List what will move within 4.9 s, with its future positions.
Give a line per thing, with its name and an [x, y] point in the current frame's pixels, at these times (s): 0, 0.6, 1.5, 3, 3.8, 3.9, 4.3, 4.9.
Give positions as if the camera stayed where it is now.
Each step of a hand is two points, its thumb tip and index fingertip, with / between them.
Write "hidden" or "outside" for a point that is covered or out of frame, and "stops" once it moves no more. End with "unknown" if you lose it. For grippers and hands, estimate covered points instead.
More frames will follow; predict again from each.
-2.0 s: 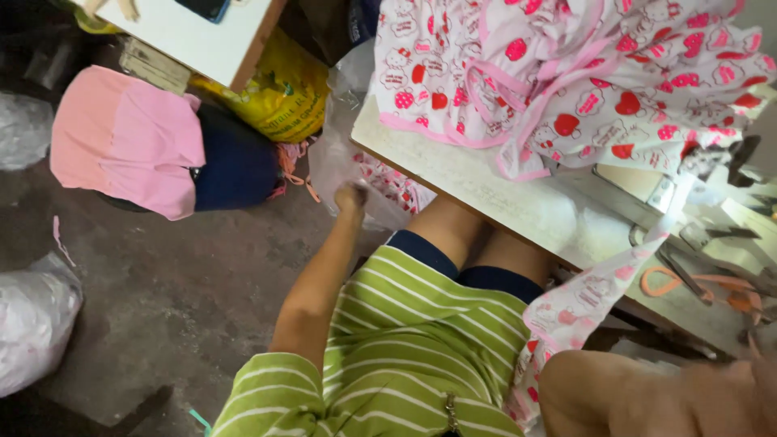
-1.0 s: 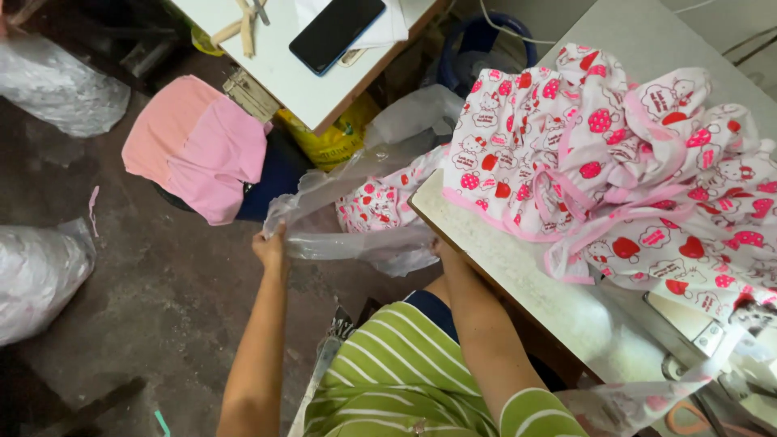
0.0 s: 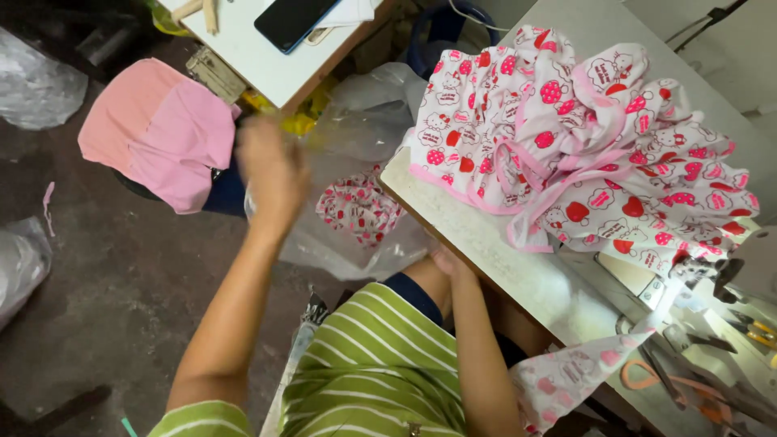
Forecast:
clear plastic bag: [346, 182] [354, 168] [401, 186] stops
bunch of pink printed garments: [534, 127] [534, 127] [446, 133] hidden hidden hidden hidden hidden
pink and red printed fabric piece: [643, 218] [643, 218] [659, 222] outside stops
pink and red printed fabric piece: [568, 376] [568, 376] [568, 376] outside [548, 356] [550, 348] [544, 385] [562, 349]
left hand: [296, 145]/[269, 113] [410, 93]/[398, 96] [401, 140]/[391, 117] [589, 388]/[571, 392] [657, 303]/[641, 305] [647, 273]/[637, 279] [648, 330]/[648, 319] [669, 280]/[674, 269]
right hand: [425, 227]/[422, 215] [438, 258]/[432, 248] [422, 254]/[416, 247] outside [647, 373]/[638, 365] [649, 380]/[640, 368] outside/[584, 432] [628, 405]/[596, 408]

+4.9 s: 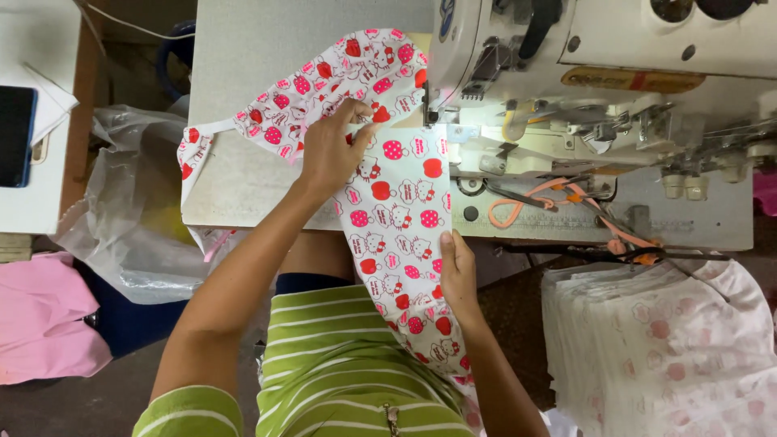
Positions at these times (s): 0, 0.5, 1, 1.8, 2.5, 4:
pink and red printed fabric piece: [401, 231] [395, 194] [387, 169] [369, 169] [377, 148] [364, 88]
left hand: [376, 124]/[370, 114] [378, 70]/[364, 59] unknown
right hand: [446, 235]/[435, 255] [433, 201]/[433, 223] [429, 196]/[423, 218] [437, 218]/[421, 237] [439, 173]/[427, 191] [479, 287]/[459, 294]

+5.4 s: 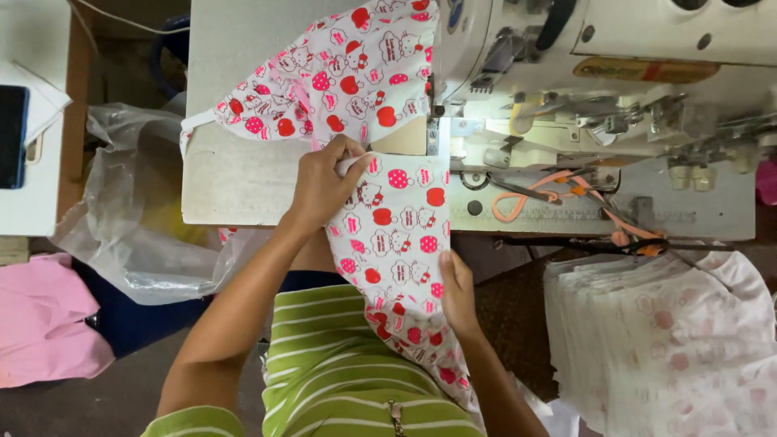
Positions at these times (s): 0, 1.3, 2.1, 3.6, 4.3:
pink and red printed fabric piece: [401, 249] [386, 163] [380, 176] [376, 134] [370, 98]
left hand: [369, 158]/[361, 154] [356, 8]/[344, 18] [320, 155]/[319, 162] [314, 147]/[307, 158] [321, 59]/[293, 51]
right hand: [444, 256]/[427, 259] [430, 211]/[427, 234] [443, 207]/[428, 222] [440, 259]/[427, 281] [463, 193]/[445, 188]

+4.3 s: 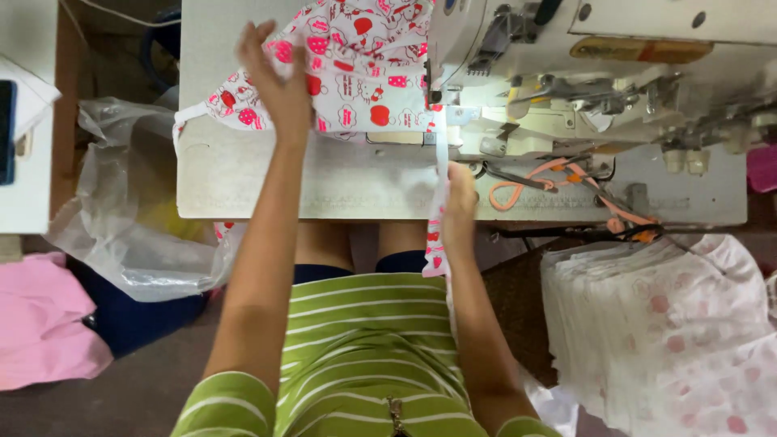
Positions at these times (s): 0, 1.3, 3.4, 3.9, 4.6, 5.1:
pink and red printed fabric piece: [364, 79] [337, 27] stops
pink and red printed fabric piece: [437, 249] [386, 205] [388, 156] [387, 150] [382, 144] [386, 150]
left hand: [313, 44]/[285, 37] [377, 120]/[377, 115] unknown
right hand: [460, 177]/[441, 174] [439, 184]/[442, 177] [430, 174]/[415, 190] [438, 172]/[417, 186] [434, 162]/[421, 181] [443, 210]/[422, 234]

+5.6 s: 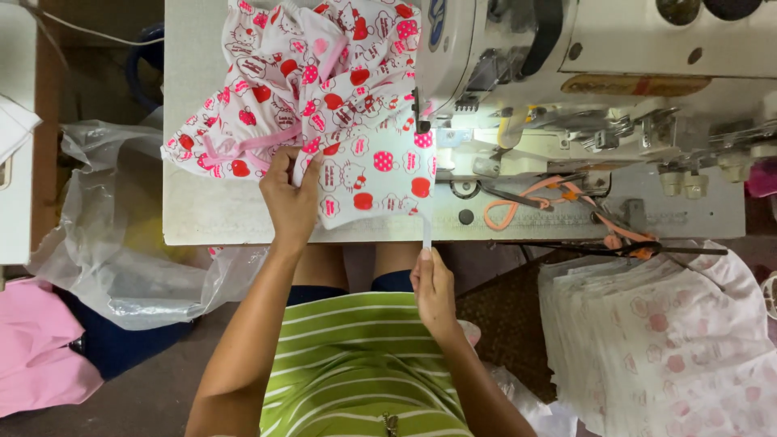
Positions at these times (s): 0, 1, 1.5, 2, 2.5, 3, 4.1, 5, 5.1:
pink and red printed fabric piece: [370, 140] [362, 95] stops
pink and red printed fabric piece: hidden [458, 317] [431, 313] [397, 263] [396, 242] [397, 238] [392, 281] [383, 201] [381, 194]
left hand: [317, 157]/[311, 159] [435, 249]/[429, 219] [352, 211]/[362, 174] [368, 204]/[366, 203] [405, 160]/[395, 144] [407, 174]/[406, 158] [375, 187]/[370, 168] [378, 66]/[357, 60] [377, 49]/[354, 44]
right hand: [429, 252]/[416, 277] [473, 398]/[474, 394] [500, 356]/[501, 363] [430, 214]/[431, 214] [442, 210]/[440, 212] [450, 207]/[443, 210] [437, 277]/[417, 278] [426, 206]/[423, 229] [427, 212]/[424, 236]

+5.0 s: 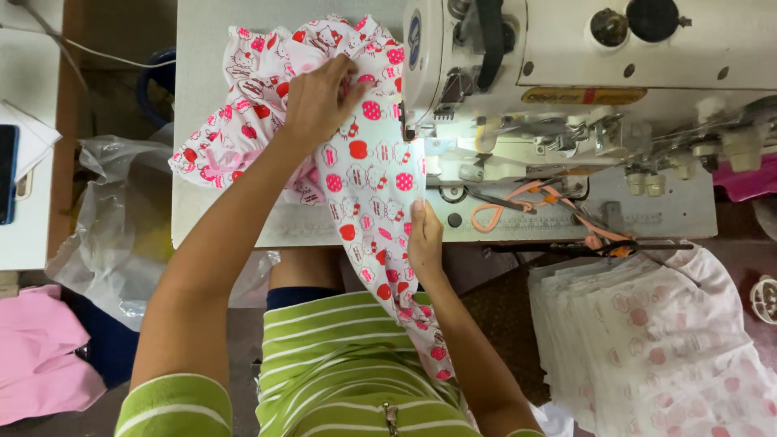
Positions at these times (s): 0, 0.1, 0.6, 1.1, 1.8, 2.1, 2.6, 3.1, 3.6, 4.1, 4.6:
pink and red printed fabric piece: [379, 200] [377, 194] [368, 169] [370, 204] [361, 180] [366, 165] [360, 173] [358, 138] [344, 117] [337, 119] [337, 119]
pink and red printed fabric piece: hidden hidden hidden hidden hidden [430, 328] [470, 350] [436, 289] [441, 288] [499, 265] [408, 306]
left hand: [372, 80]/[355, 76] [371, 65]/[352, 61] [323, 15]/outside [300, 198]/[301, 208] [289, 128]/[283, 132] [329, 234]/[319, 223] [303, 185]/[297, 194] [298, 119]/[289, 129] [312, 113]/[291, 106] [317, 160]/[326, 164] [413, 242]/[398, 231]
right hand: [418, 204]/[416, 226] [419, 209]/[417, 232] [415, 193]/[406, 210] [428, 206]/[411, 219] [420, 206]/[410, 226] [420, 191]/[409, 209] [422, 278]/[413, 297] [423, 209]/[412, 232] [489, 272]/[476, 278] [478, 332]/[482, 332] [442, 242]/[446, 232]

